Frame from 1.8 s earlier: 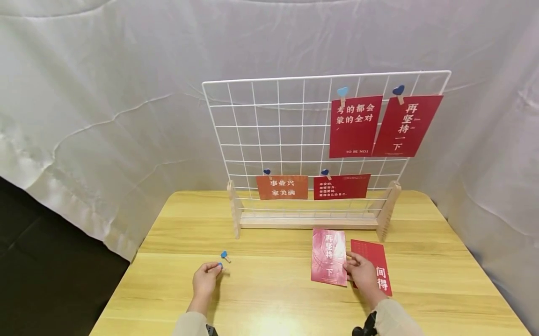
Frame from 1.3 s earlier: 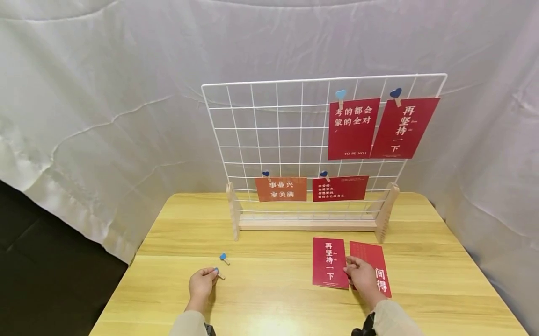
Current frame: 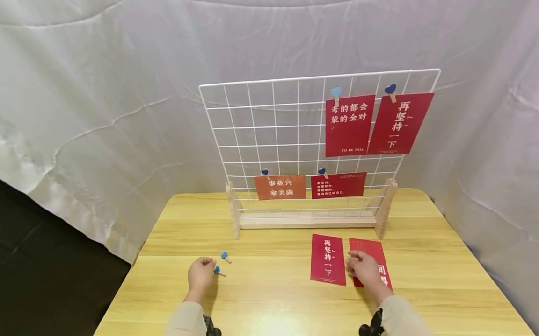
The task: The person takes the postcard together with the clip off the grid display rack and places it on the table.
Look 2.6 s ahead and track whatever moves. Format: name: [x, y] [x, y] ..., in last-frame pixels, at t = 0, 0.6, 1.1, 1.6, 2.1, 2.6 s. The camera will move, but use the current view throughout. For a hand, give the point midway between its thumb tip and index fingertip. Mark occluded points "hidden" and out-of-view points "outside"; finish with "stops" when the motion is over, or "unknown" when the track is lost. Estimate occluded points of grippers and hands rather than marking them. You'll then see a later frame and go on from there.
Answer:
left hand: [215, 260] [235, 225] [253, 190] [287, 159] [309, 123] [336, 99]
right hand: [349, 256] [352, 230] [354, 200] [358, 173] [367, 153] [368, 140]

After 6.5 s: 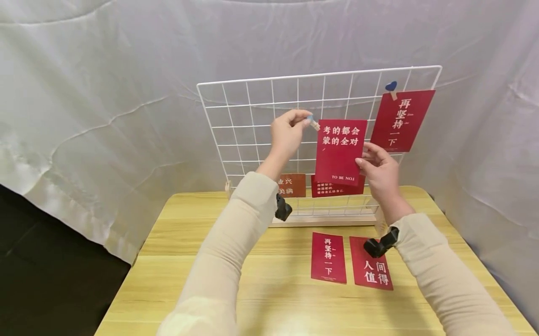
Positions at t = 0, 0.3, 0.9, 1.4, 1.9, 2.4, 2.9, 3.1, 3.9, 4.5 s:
red postcard with text 考的都会 蒙的全对: [340, 152] [336, 161] [325, 178] [316, 194] [309, 210] [306, 223] [301, 235] [300, 240] [297, 249] [293, 253]
light blue heart clip: [312, 122] [306, 138] [288, 161] [271, 182] [261, 203] [252, 224] [239, 241] [233, 248] [220, 275] [212, 285]
left hand: [312, 117] [306, 133] [287, 158] [271, 179] [262, 199] [252, 220] [240, 238] [234, 245] [220, 271] [211, 282]
right hand: [361, 150] [356, 159] [344, 176] [336, 192] [328, 209] [323, 219] [318, 231] [316, 235] [312, 243] [309, 248]

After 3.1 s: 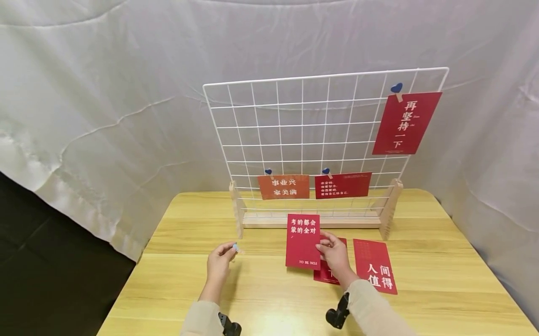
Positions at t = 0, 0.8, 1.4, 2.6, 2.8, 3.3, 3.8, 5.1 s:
red postcard with text 考的都会 蒙的全对: [303, 242] [300, 251] [296, 254] [295, 259] stops
light blue heart clip: [237, 248] [223, 275] [215, 284] [214, 280] [214, 280] [214, 280] hidden hidden
left hand: [237, 245] [223, 271] [214, 282] [208, 275] [211, 263] [229, 245] [261, 216] [348, 135]
right hand: [319, 237] [315, 245] [312, 249] [316, 252] [316, 249] [320, 238] [337, 219] [402, 162]

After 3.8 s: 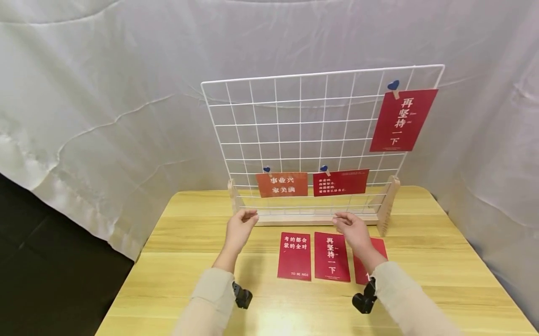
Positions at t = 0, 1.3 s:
left hand: [259, 213] [346, 133]
right hand: [335, 216] [399, 159]

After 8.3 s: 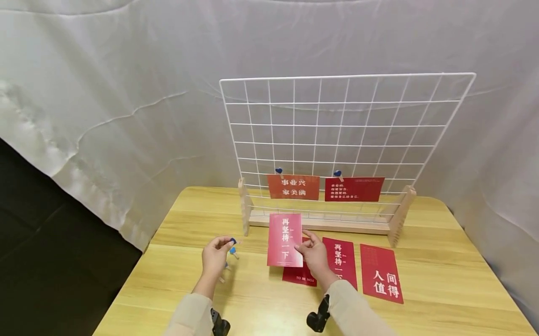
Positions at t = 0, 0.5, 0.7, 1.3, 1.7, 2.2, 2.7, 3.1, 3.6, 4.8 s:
red postcard with vertical text 再坚持一下: [285, 240] [278, 251] [273, 253] [268, 257] [266, 256] stops
dark blue heart clip: [233, 242] [235, 262] [236, 265] [234, 270] [236, 274] stops
left hand: [234, 241] [236, 260] [235, 263] [234, 268] [236, 272] [236, 272] [237, 265] [244, 247] [256, 222] [283, 171]
right hand: [300, 237] [292, 246] [288, 248] [284, 251] [284, 253] [282, 255] [285, 252] [293, 240] [310, 220] [324, 189]

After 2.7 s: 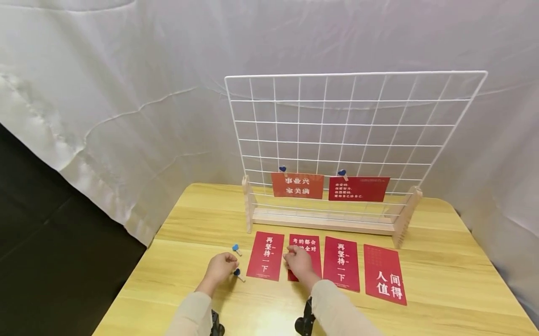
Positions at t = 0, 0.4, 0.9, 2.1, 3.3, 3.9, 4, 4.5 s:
left hand: [240, 263] [247, 244] [259, 220] [287, 169] [286, 168] [284, 171] stops
right hand: [288, 250] [296, 238] [314, 219] [328, 188] [322, 187] stops

